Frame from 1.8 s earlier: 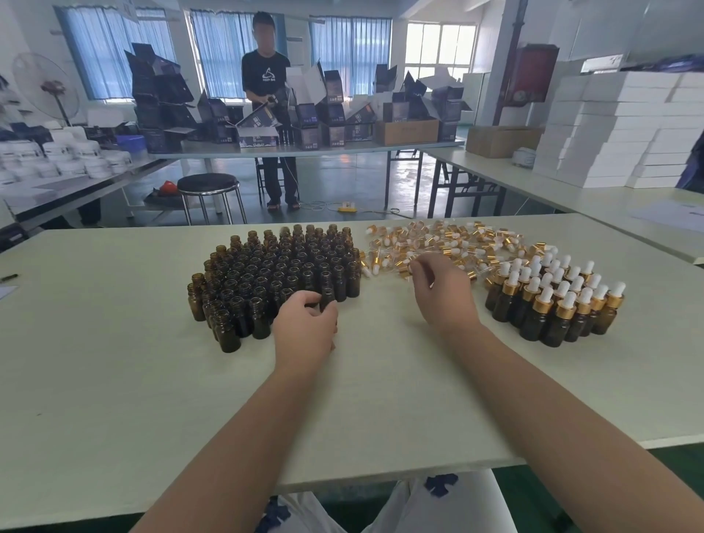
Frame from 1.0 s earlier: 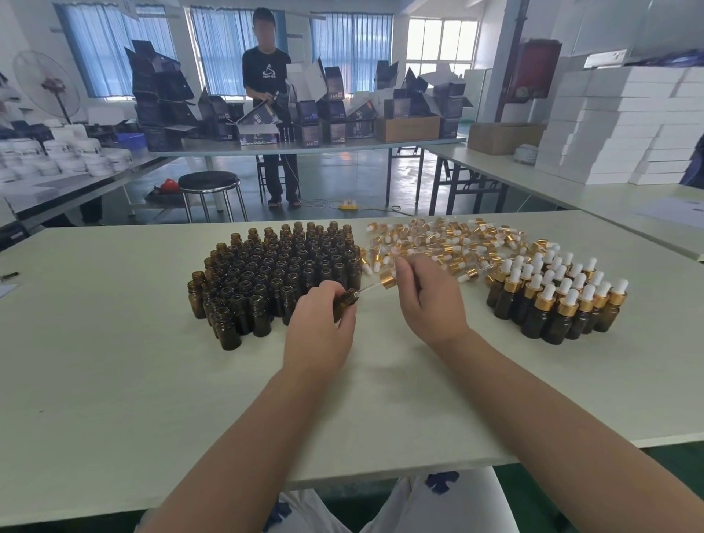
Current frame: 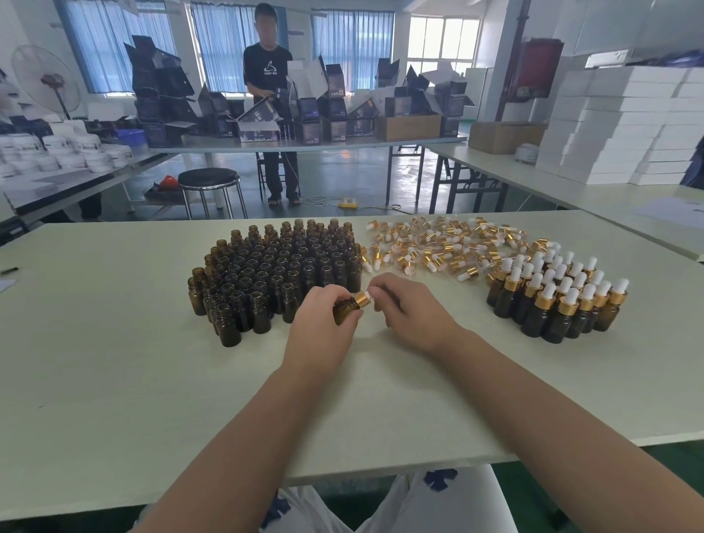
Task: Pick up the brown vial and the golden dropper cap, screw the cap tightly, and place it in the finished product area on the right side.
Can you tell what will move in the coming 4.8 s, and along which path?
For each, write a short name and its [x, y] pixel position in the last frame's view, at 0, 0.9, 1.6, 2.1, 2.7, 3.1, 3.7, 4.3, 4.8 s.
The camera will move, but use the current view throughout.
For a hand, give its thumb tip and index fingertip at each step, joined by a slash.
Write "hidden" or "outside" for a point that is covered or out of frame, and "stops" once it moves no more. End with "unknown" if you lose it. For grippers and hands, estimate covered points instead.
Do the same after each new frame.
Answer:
brown glass vial: [344, 309] [349, 315] [348, 311] [436, 297] [511, 311] stops
golden dropper cap: [362, 299] [367, 307] [366, 300] [441, 276] [516, 289] [521, 293] stops
brown glass vial: [290, 304] [290, 304] [290, 304] [290, 304] [290, 304] [290, 304] [290, 304] [287, 291] [312, 299]
golden dropper cap: hidden hidden hidden hidden hidden hidden hidden [414, 257] [436, 257]
left hand: [358, 308]/[354, 298] [364, 315]/[360, 299] [362, 307]/[362, 294] [356, 297]/[352, 287] [359, 303]/[351, 317] [360, 307]/[351, 319] [354, 300]/[351, 316] [310, 298]/[273, 269] [321, 301]/[301, 282]
right hand: [370, 288]/[368, 299] [370, 286]/[390, 314] [373, 289]/[372, 292] [439, 261]/[442, 263] [507, 277]/[510, 274] [510, 277]/[513, 271] [406, 265]/[432, 243] [417, 263]/[409, 242] [444, 260]/[438, 237]

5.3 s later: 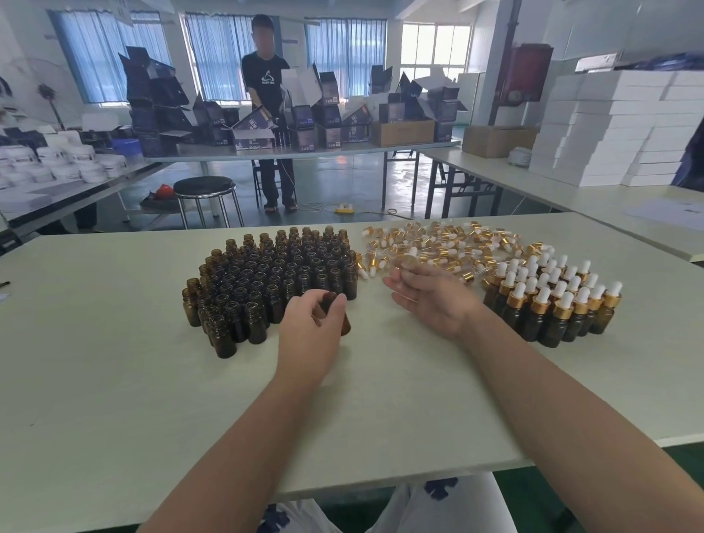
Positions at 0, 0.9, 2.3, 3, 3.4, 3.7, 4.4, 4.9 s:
brown glass vial: [336, 313] [343, 319] [343, 317] [346, 322] [346, 322] [346, 322] [347, 320] [444, 303]
golden dropper cap: [403, 267] [377, 284] [373, 292] [365, 312] [364, 311] [363, 312] [363, 303] [446, 281]
left hand: [338, 293]/[338, 300] [357, 304]/[360, 314] [356, 318]/[355, 303] [360, 327]/[356, 308] [361, 326]/[355, 308] [360, 327]/[355, 308] [365, 316]/[356, 304] [360, 318]/[352, 304]
right hand: [396, 277]/[391, 264] [361, 297]/[361, 289] [375, 285]/[370, 288] [364, 285]/[379, 320] [370, 295]/[375, 314] [367, 284]/[378, 316] [366, 288]/[371, 299] [438, 266]/[448, 269]

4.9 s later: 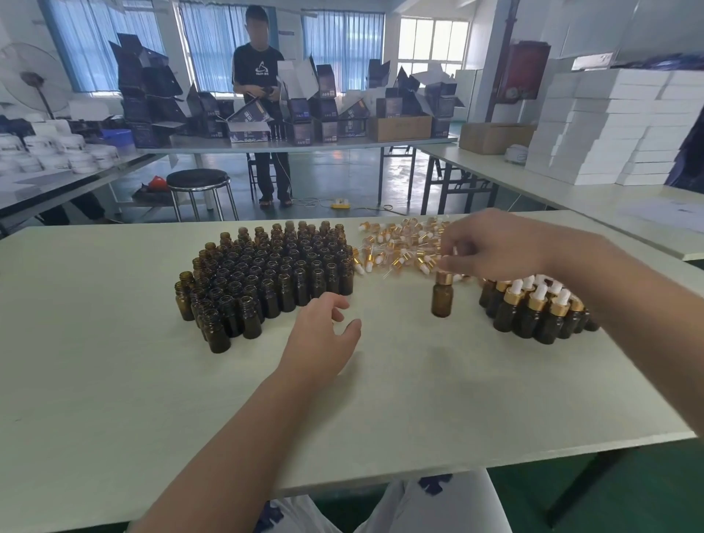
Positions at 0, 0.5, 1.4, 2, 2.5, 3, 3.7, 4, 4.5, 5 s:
brown glass vial: [442, 300] [513, 331] [518, 328] hidden hidden [518, 328] stops
golden dropper cap: [444, 277] [519, 309] [527, 307] stops
brown glass vial: [251, 320] [251, 320] [251, 320] [251, 320] [251, 320] [247, 304] [263, 304] [280, 305] [312, 297] [332, 310]
golden dropper cap: hidden hidden hidden hidden hidden hidden [406, 262] [402, 267] [377, 275] [377, 267]
left hand: [357, 314]/[349, 299] [355, 320]/[356, 314] [355, 321]/[355, 313] [336, 313]/[318, 276] [322, 309]/[290, 267] [274, 304]/[232, 283] [290, 308]/[265, 291] [300, 310]/[289, 297] [327, 284]/[328, 296] [348, 299]/[337, 318]
right hand: [437, 263]/[447, 266] [508, 298]/[519, 298] [515, 296]/[511, 288] [398, 284]/[394, 248] [397, 278]/[395, 272] [375, 282]/[387, 285] [382, 279]/[386, 280] [381, 278]/[382, 277] [376, 266]/[377, 255] [378, 257]/[381, 255]

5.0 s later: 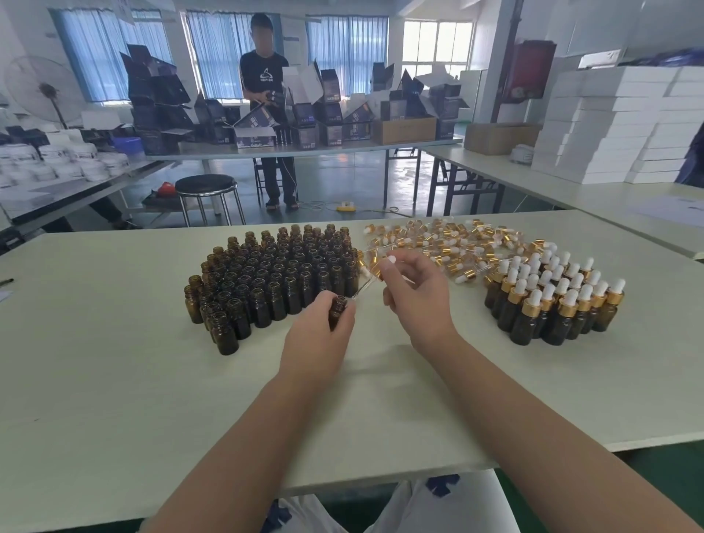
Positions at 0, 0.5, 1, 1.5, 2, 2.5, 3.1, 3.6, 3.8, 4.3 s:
brown glass vial: [337, 311] [342, 314] [339, 316] [341, 320] [343, 322] [344, 323] [343, 321] [380, 312] [422, 304] [479, 297]
golden dropper cap: [381, 268] [362, 288] [351, 302] [354, 306] [358, 311] [357, 313] [357, 309] [383, 290] [424, 282] [484, 276]
left hand: [353, 301]/[342, 319] [359, 308]/[352, 316] [360, 309]/[347, 317] [364, 314]/[350, 319] [371, 318]/[356, 318] [371, 319]/[356, 318] [371, 315]/[345, 304] [369, 317]/[351, 309] [364, 318]/[352, 314] [357, 321]/[353, 319]
right hand: [382, 259]/[384, 257] [368, 276]/[361, 274] [358, 283]/[354, 288] [356, 285]/[362, 302] [369, 276]/[379, 310] [361, 284]/[387, 316] [365, 289]/[367, 300] [381, 269]/[391, 282] [417, 262]/[430, 268] [472, 260]/[486, 261]

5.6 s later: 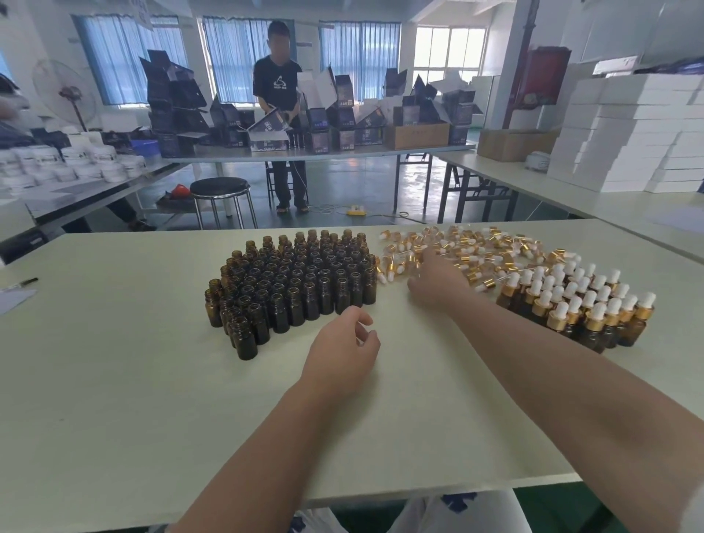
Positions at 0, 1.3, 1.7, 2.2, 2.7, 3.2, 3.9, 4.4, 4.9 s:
brown glass vial: [368, 288] [368, 288] [368, 288] [368, 288] [369, 288] [382, 299] [354, 311] [352, 319] [357, 322]
golden dropper cap: [419, 262] [372, 309] [399, 292] [403, 265] [383, 282] [412, 284] [403, 286] [408, 291] [400, 303]
left hand: [371, 327]/[371, 319] [359, 304]/[374, 318] [349, 305]/[369, 308] [352, 306]/[372, 316] [355, 309]/[374, 319] [374, 314]/[364, 302] [359, 318]/[364, 311] [353, 328]/[363, 316] [356, 333]/[370, 314]
right hand: [414, 275]/[423, 259] [360, 312]/[374, 328] [388, 298]/[384, 293] [391, 259]/[386, 256] [370, 282]/[370, 277] [384, 285]/[395, 280] [388, 295]/[388, 285] [409, 264]/[378, 293] [398, 271]/[376, 311]

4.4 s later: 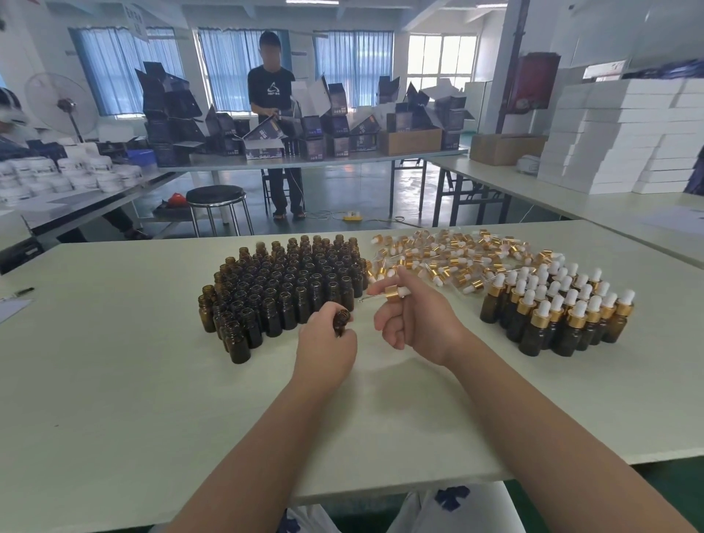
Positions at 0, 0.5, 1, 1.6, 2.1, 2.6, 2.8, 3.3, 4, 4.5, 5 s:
brown glass vial: [341, 321] [347, 324] [354, 329] stops
golden dropper cap: [395, 292] [387, 304] [376, 315] [376, 323] [368, 314] [376, 322] [377, 324] [373, 321] [374, 323] [375, 325] [371, 320]
left hand: [344, 330]/[352, 318] [346, 335]/[360, 316] [353, 337]/[365, 323] [380, 328]/[371, 321] [375, 322]/[368, 317] [386, 330]/[371, 318] [388, 332]/[374, 323] [386, 331]/[372, 323] [388, 332]/[373, 325] [387, 333]/[371, 326] [380, 327]/[367, 328]
right hand: [396, 267]/[366, 295] [385, 273]/[364, 313] [381, 277]/[355, 314] [369, 291]/[370, 308] [375, 297]/[371, 303] [370, 295]/[390, 323] [374, 286]/[395, 324] [370, 296]/[389, 332] [374, 294]/[387, 329] [369, 295]/[390, 328] [372, 301]/[374, 306]

